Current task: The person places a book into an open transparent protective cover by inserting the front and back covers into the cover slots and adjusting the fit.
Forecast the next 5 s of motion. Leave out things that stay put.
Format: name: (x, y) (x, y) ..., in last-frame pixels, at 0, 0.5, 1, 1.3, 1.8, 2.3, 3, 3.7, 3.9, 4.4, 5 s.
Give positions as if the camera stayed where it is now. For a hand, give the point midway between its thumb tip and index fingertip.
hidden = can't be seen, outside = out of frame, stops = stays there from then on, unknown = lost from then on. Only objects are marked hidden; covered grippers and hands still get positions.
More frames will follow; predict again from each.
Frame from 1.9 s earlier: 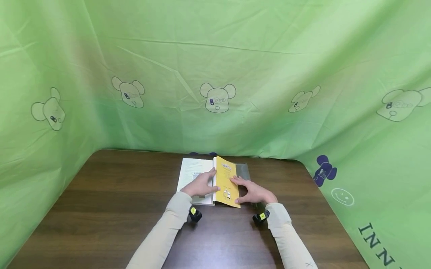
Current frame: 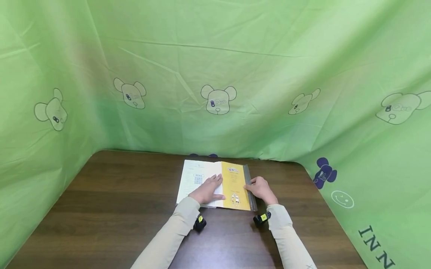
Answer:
yellow paperback book: (218, 185) (218, 184) (217, 182) (213, 180) (211, 180) (203, 186) (199, 180) (198, 183) (202, 184) (215, 188) (215, 188)
transparent plastic book cover: (249, 182) (250, 182) (247, 176) (241, 171) (227, 168) (210, 180) (201, 180) (198, 183) (202, 185) (215, 188) (215, 189)
left hand: (228, 189) (227, 188) (221, 185) (217, 177) (227, 172) (214, 162) (193, 170) (193, 185) (197, 185) (209, 190) (208, 190)
right hand: (253, 187) (250, 184) (244, 178) (238, 175) (232, 164) (218, 167) (209, 174) (209, 176) (213, 176) (226, 178) (232, 177)

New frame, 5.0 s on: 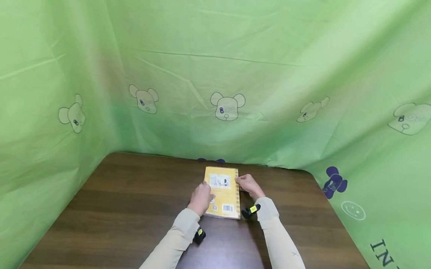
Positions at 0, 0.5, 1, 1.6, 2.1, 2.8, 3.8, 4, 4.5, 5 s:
yellow paperback book: (222, 193) (221, 193) (216, 184) (208, 182) (210, 185) (215, 173) (216, 177) (215, 180) (214, 185) (215, 186)
transparent plastic book cover: (222, 193) (221, 193) (216, 184) (208, 182) (210, 185) (215, 173) (216, 177) (215, 180) (214, 185) (215, 186)
left hand: (215, 194) (214, 195) (228, 192) (223, 193) (215, 183) (211, 171) (203, 180) (200, 180) (201, 185) (202, 188)
right hand: (239, 182) (236, 180) (231, 172) (224, 170) (222, 177) (230, 170) (238, 168) (236, 169) (235, 174) (235, 177)

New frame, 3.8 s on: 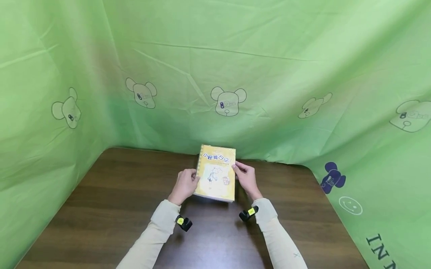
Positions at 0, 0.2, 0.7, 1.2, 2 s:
yellow paperback book: (216, 173) (215, 176) (214, 181) (215, 182) (215, 185)
transparent plastic book cover: (216, 173) (215, 176) (214, 181) (215, 182) (215, 185)
left hand: (203, 176) (200, 177) (200, 181) (201, 184) (200, 187)
right hand: (238, 164) (236, 165) (235, 170) (235, 173) (233, 178)

